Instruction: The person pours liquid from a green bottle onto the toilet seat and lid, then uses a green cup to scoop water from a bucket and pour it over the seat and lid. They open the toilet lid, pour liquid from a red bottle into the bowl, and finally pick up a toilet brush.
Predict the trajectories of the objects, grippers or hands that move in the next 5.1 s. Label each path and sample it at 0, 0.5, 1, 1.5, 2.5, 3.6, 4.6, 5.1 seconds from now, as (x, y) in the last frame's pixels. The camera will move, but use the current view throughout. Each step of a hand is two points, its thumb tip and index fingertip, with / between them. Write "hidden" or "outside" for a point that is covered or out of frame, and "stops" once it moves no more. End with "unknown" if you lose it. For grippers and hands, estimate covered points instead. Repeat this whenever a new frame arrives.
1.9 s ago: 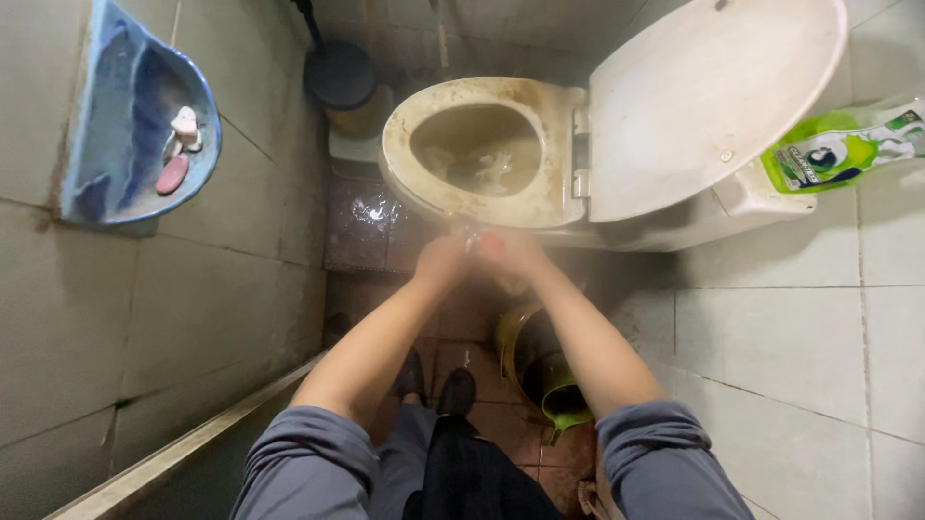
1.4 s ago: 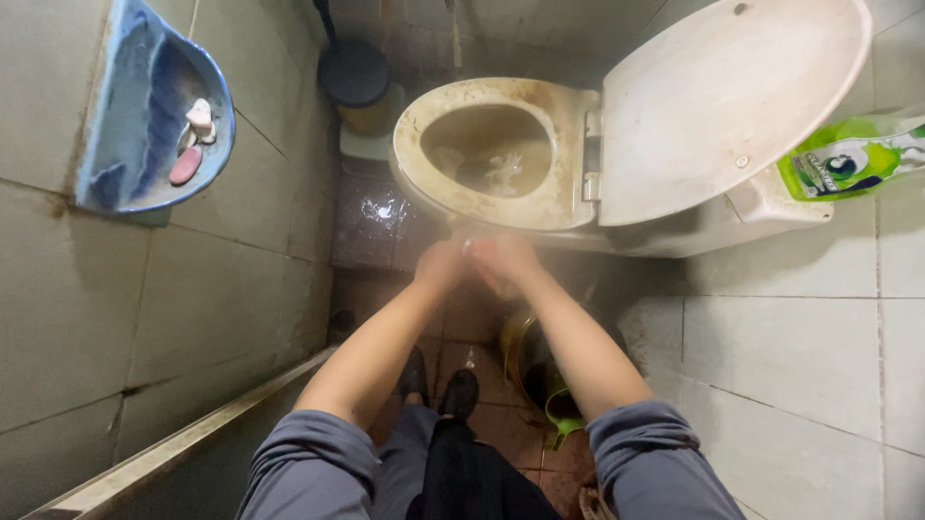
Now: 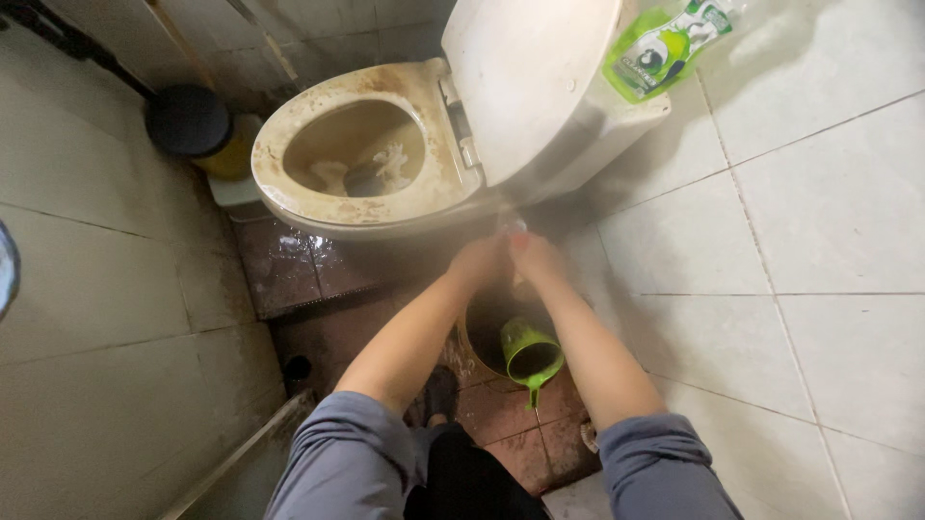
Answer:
clear bottle of red liquid with orange cap: (516, 243) (500, 196) (529, 132) (474, 137) (374, 130) (375, 202) (420, 171) (445, 210)
left hand: (504, 263)/(505, 247) (507, 233)/(497, 199) (526, 187)/(522, 140) (467, 158)/(473, 147) (363, 142)/(361, 128) (358, 198)/(352, 198) (402, 180)/(409, 175) (435, 212)/(433, 203)
right hand: (510, 235)/(513, 240) (493, 184)/(495, 187) (515, 127)/(527, 131) (467, 128)/(485, 124) (368, 129)/(377, 129) (366, 204)/(380, 211) (411, 165)/(414, 166) (433, 187)/(448, 194)

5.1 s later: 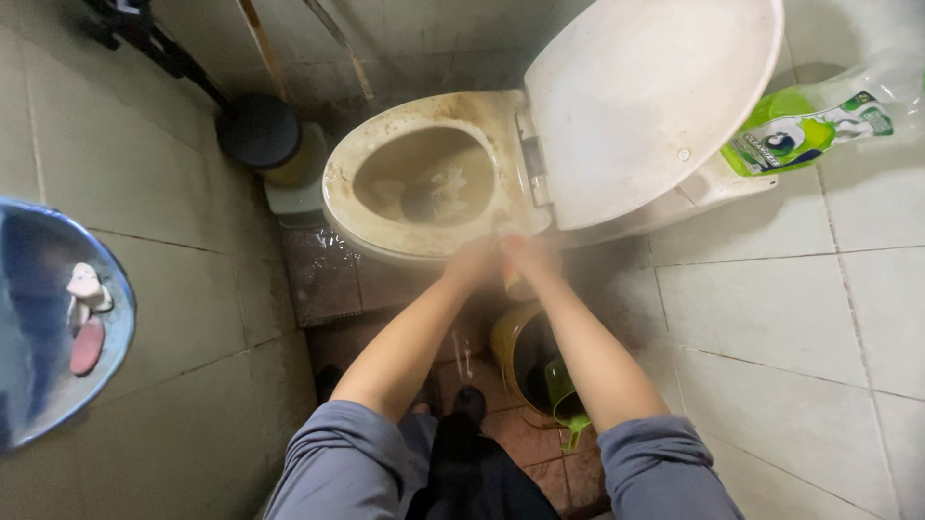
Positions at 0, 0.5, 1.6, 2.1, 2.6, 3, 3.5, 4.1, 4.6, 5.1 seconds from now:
clear bottle of red liquid with orange cap: (512, 260) (481, 277) (646, 238) (649, 168) (682, 141) (736, 131) (717, 121) (712, 98) (712, 98) hidden
green dish soap bottle: (809, 129) (809, 129) (809, 129) (769, 128) (761, 100) (755, 94) (755, 94) (755, 94) (755, 94) hidden
left hand: (502, 262)/(499, 250) (468, 267)/(457, 258) (698, 255)/(662, 234) (708, 168)/(674, 170) (720, 160)/(706, 113) (776, 148)/(770, 98) (738, 144)/(742, 78) (673, 260)/(671, 208) (654, 360)/(651, 310) (638, 447)/(627, 397)
right hand: (504, 238)/(515, 243) (469, 264)/(474, 259) (680, 250)/(701, 219) (733, 141)/(830, 138) (745, 100)/(837, 88) (742, 160)/(780, 133) (738, 188)/(768, 152) (713, 278)/(748, 239) (696, 394)/(732, 358) (679, 469)/(718, 441)

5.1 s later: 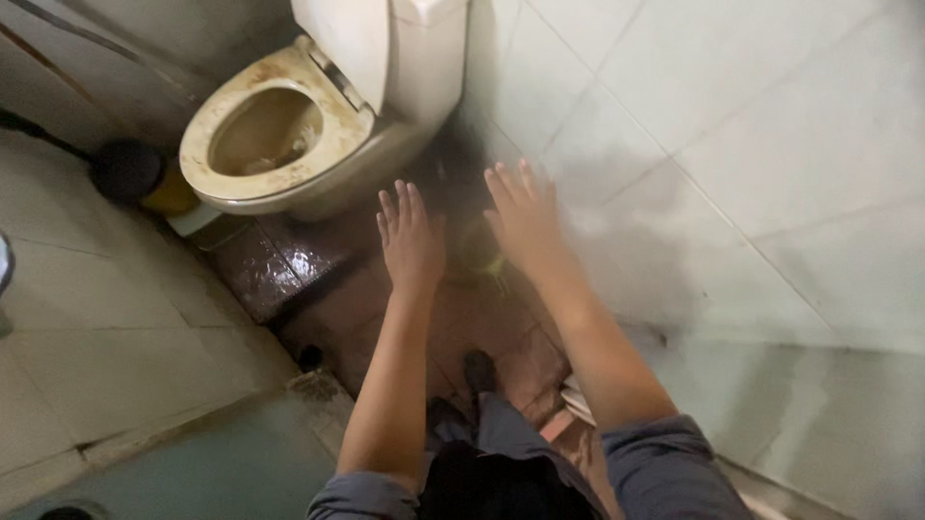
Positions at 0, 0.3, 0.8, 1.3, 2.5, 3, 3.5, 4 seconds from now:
white toilet brush: hidden hidden hidden hidden (603, 272) (578, 248) (500, 271) (400, 280)
left hand: (440, 213)/(407, 182) (483, 222)/(454, 189) (553, 235)/(532, 202) (573, 260)/(558, 236) (560, 267)/(548, 243) (542, 255)/(531, 230) (478, 284)/(478, 274) (428, 288)/(421, 289)
right hand: (489, 214)/(491, 170) (533, 220)/(538, 182) (608, 231)/(618, 200) (614, 257)/(620, 241) (612, 255)/(617, 248) (600, 253)/(592, 240) (521, 274)/(506, 264) (447, 309)/(436, 299)

